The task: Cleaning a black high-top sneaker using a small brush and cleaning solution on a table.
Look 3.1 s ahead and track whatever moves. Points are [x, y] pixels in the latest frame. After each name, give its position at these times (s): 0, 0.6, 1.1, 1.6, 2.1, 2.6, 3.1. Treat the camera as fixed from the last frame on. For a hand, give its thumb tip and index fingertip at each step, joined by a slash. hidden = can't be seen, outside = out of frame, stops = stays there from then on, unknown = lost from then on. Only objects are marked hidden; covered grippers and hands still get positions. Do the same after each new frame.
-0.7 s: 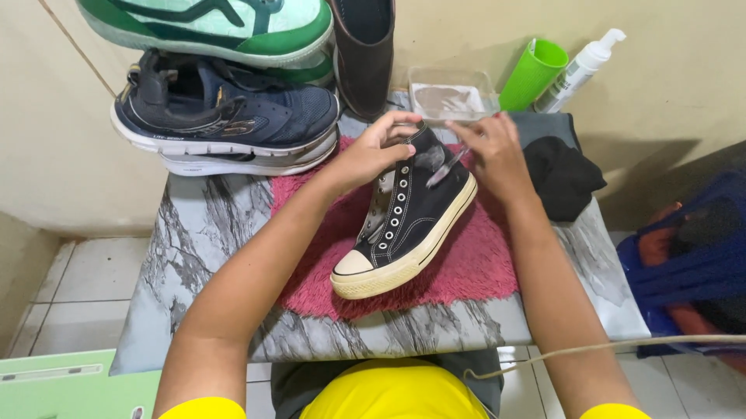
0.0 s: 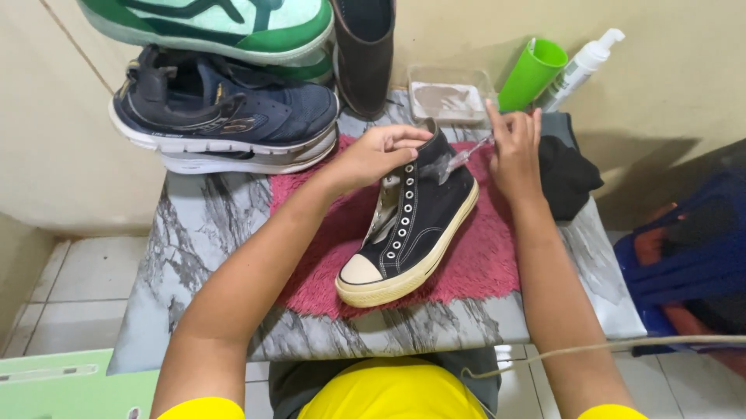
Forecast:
small clear-handled toothbrush: [465, 155] [467, 163] [470, 159] [462, 160] [463, 164] [461, 164] [450, 170]
left hand: [416, 158]/[432, 136] [420, 161]/[420, 154] [395, 155]/[409, 146] [387, 148]/[395, 144] [382, 147]/[391, 145] stops
right hand: [499, 138]/[488, 103] [496, 145]/[487, 140] [498, 146]/[485, 138] [495, 148]/[481, 141] [497, 151]/[484, 142] [488, 154]/[478, 145] [465, 167]/[461, 144]

